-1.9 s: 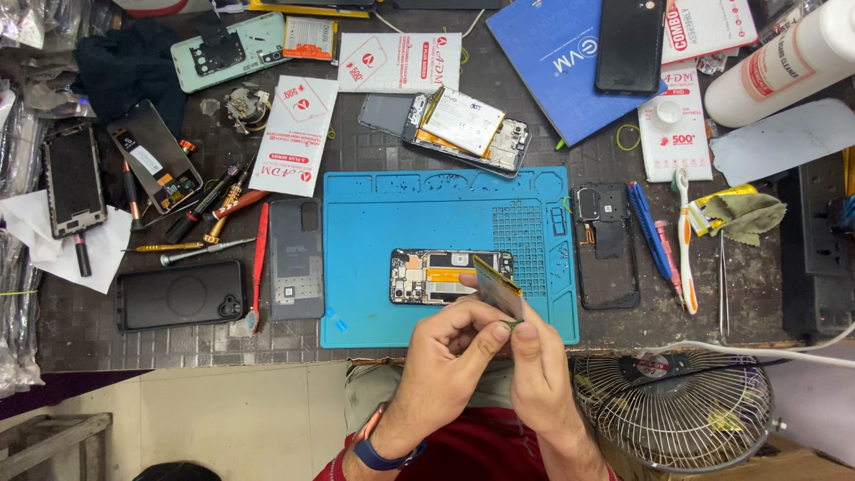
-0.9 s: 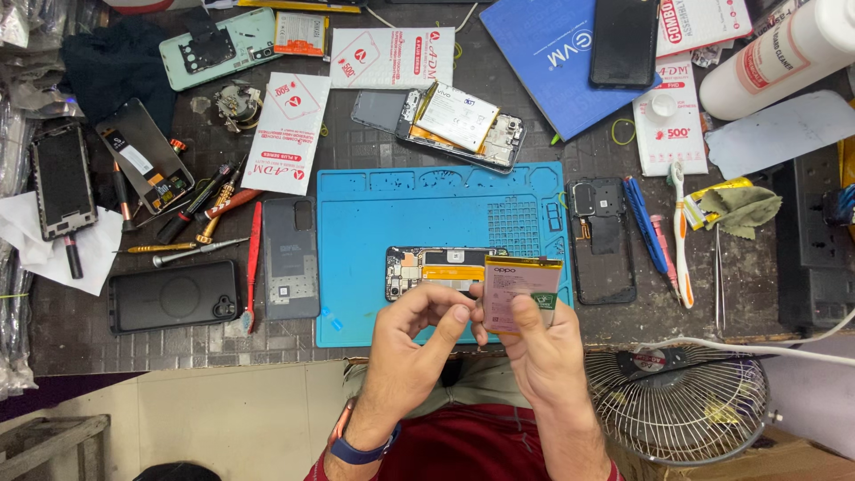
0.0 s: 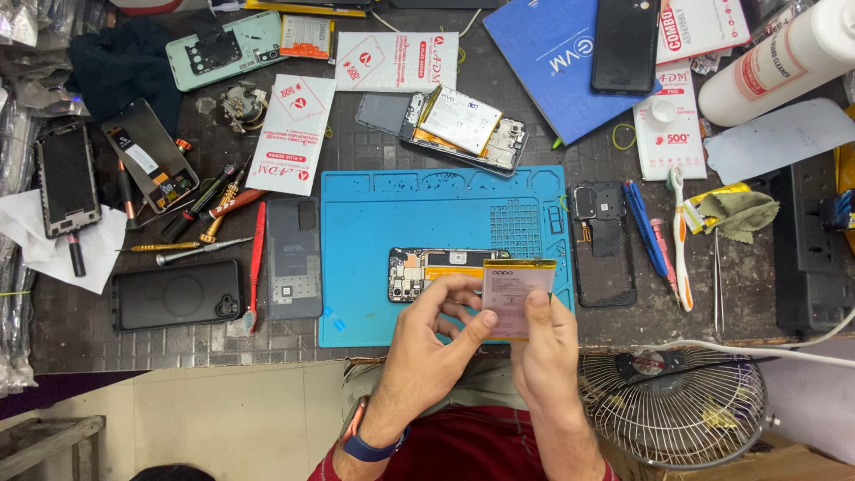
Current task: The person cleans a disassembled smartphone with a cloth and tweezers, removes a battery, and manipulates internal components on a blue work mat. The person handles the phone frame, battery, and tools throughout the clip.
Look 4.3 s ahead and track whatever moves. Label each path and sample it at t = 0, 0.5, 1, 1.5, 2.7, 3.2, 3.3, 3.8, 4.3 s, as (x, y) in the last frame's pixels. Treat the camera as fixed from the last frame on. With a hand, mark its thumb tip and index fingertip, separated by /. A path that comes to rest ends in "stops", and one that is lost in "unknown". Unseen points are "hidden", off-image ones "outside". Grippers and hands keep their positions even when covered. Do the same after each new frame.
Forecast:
white Oppo battery with yellow edges and green tab: (517, 301) (348, 248) (296, 254) (296, 253) (304, 252) stops
disassembled phone frame with orange flex cable: (450, 275) (450, 275) (450, 275) (450, 275) (460, 282) (451, 282) (450, 287) (460, 314) (475, 297)
left hand: (490, 316)/(481, 289) (333, 264)/(338, 255) (269, 252)/(268, 243) (272, 256)/(262, 245) (319, 265)/(283, 247) (456, 293)/(447, 265) (450, 293)/(442, 266) (451, 310)/(451, 274) (468, 319)/(469, 260)
right hand: (543, 294)/(509, 285) (526, 293)/(527, 272) (529, 295)/(527, 287) (481, 321)/(505, 250) (482, 324)/(519, 272) (476, 342)/(504, 296) (483, 345)/(504, 308) (481, 371)/(500, 349) (510, 336)/(526, 298)

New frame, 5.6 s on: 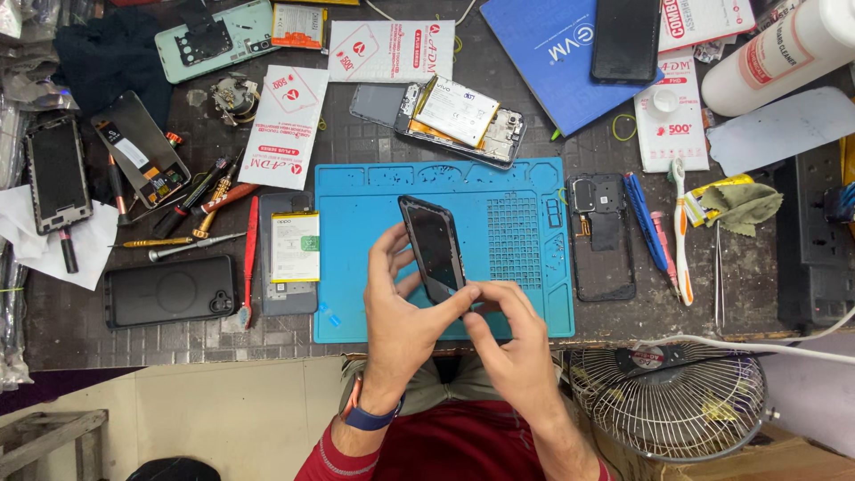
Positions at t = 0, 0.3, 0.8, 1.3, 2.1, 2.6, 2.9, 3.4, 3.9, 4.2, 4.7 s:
disassembled phone frame with orange flex cable: (436, 254) (453, 259) (444, 264) (439, 261) (428, 273) stops
metal tweezers: (719, 278) (719, 278) (719, 278) (717, 270) (542, 265) (553, 261) (556, 261) (551, 261) (552, 254) stops
left hand: (475, 289)/(409, 221) (448, 277)/(416, 233) (432, 261)/(423, 226) (428, 246)/(429, 228) (426, 259)/(429, 241) stops
right hand: (472, 316)/(473, 291) (484, 302)/(480, 280) (648, 273)/(669, 258) (712, 278)/(730, 273) (525, 271)/(545, 256) (540, 268)/(549, 255) (542, 269)/(551, 256) (539, 268)/(546, 255) (535, 262)/(531, 254) stops

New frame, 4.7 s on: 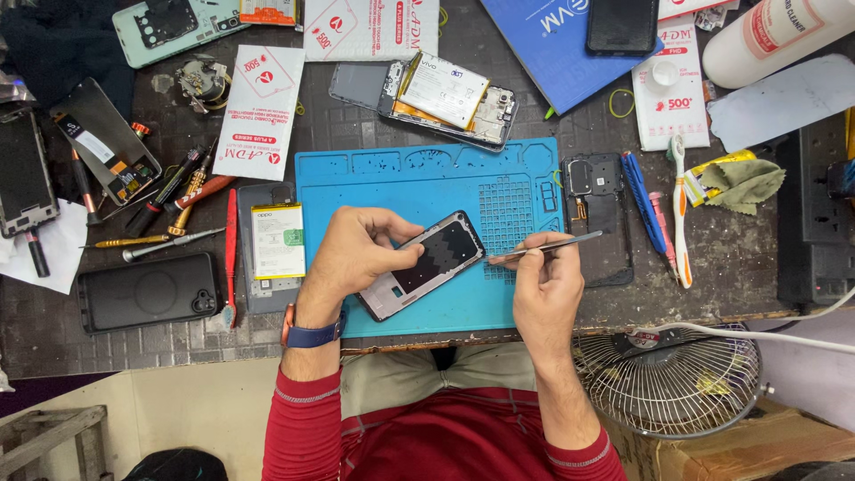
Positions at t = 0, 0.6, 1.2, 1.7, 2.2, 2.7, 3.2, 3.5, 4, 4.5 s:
metal tweezers: (550, 246) (544, 251) (506, 264) (520, 263) (489, 281) (489, 295) (481, 290) (478, 290) (482, 285) (462, 289)
left hand: (419, 251)/(418, 233) (419, 250)/(420, 232) (419, 250)/(420, 232) (418, 249)/(417, 233) (417, 250)/(418, 234) (415, 250)/(416, 234) (416, 249)/(416, 233) (416, 249)/(417, 232) (415, 242)/(413, 227) (412, 229)/(406, 215)
right hand: (532, 250)/(529, 241) (528, 253)/(524, 246) (498, 266)/(493, 261) (505, 267)/(500, 262) (484, 281)/(480, 273) (474, 290)/(472, 284) (467, 290)/(464, 284) (464, 291)/(462, 284) (475, 287)/(473, 280) (454, 294)/(452, 286)

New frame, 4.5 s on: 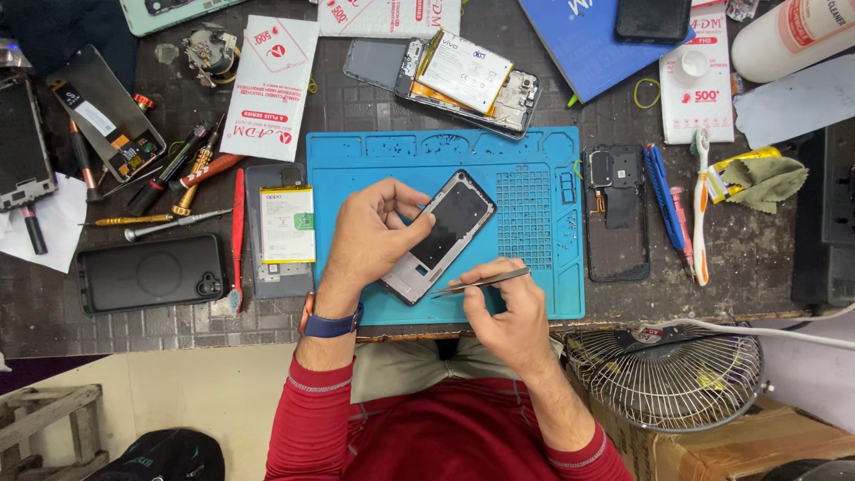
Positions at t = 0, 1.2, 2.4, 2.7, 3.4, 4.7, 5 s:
disassembled phone frame with orange flex cable: (437, 238) (436, 239) (438, 218) (437, 219) (430, 242) (445, 228) (445, 228)
metal tweezers: (482, 282) (469, 300) (543, 280) (540, 281) (521, 302) (533, 306) (524, 302)
left hand: (430, 218)/(424, 204) (431, 219)/(421, 206) (429, 228)/(411, 194) (429, 229)/(409, 199) (422, 246)/(400, 222) (436, 235)/(413, 214) (437, 234)/(413, 213)
right hand: (471, 286)/(470, 278) (460, 302)/(457, 295) (527, 282)/(529, 271) (525, 281)/(529, 272) (505, 300)/(510, 292) stops

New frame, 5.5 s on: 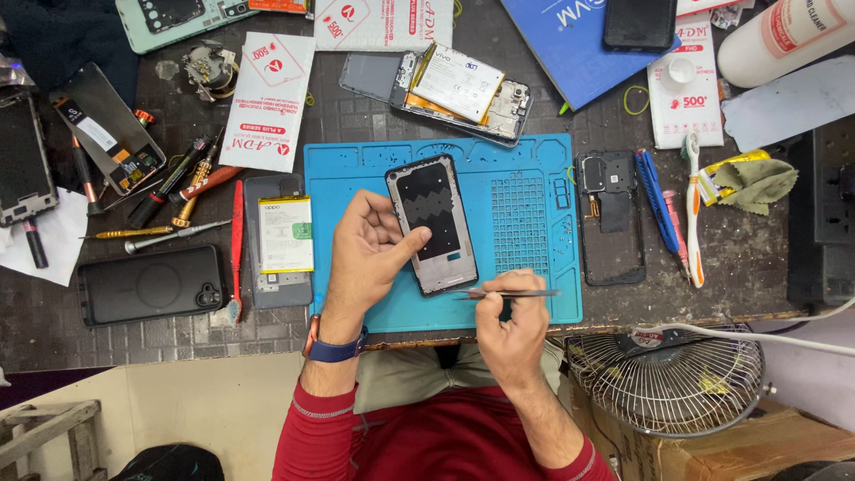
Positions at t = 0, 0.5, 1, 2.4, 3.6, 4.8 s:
right hand: (494, 295)/(495, 286) (494, 292)/(493, 285) (480, 296)/(477, 292) (495, 293)/(489, 289) (499, 288)/(494, 283) (494, 291)/(497, 285)

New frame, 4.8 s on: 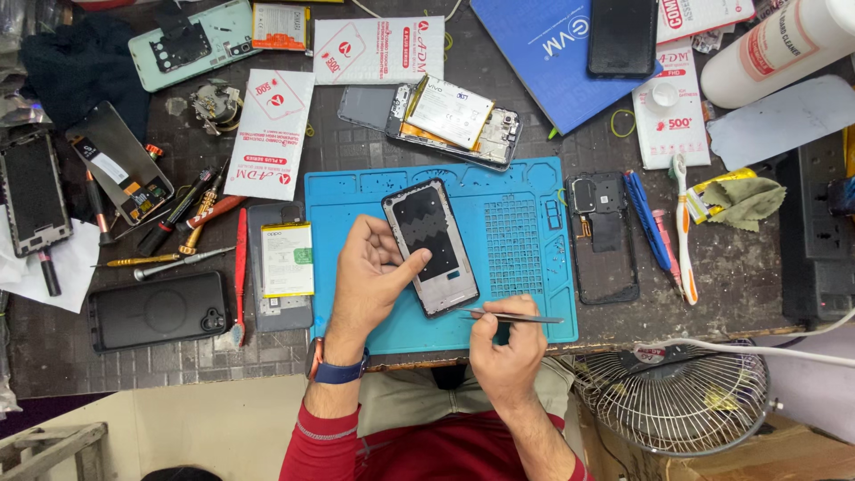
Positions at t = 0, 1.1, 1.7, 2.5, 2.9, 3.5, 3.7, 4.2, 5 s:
metal tweezers: (514, 317) (516, 319) (514, 319) (510, 319) (510, 319) (515, 314) (497, 321) (490, 327) (492, 327)
left hand: (424, 252)/(398, 235) (423, 250)/(410, 221) stops

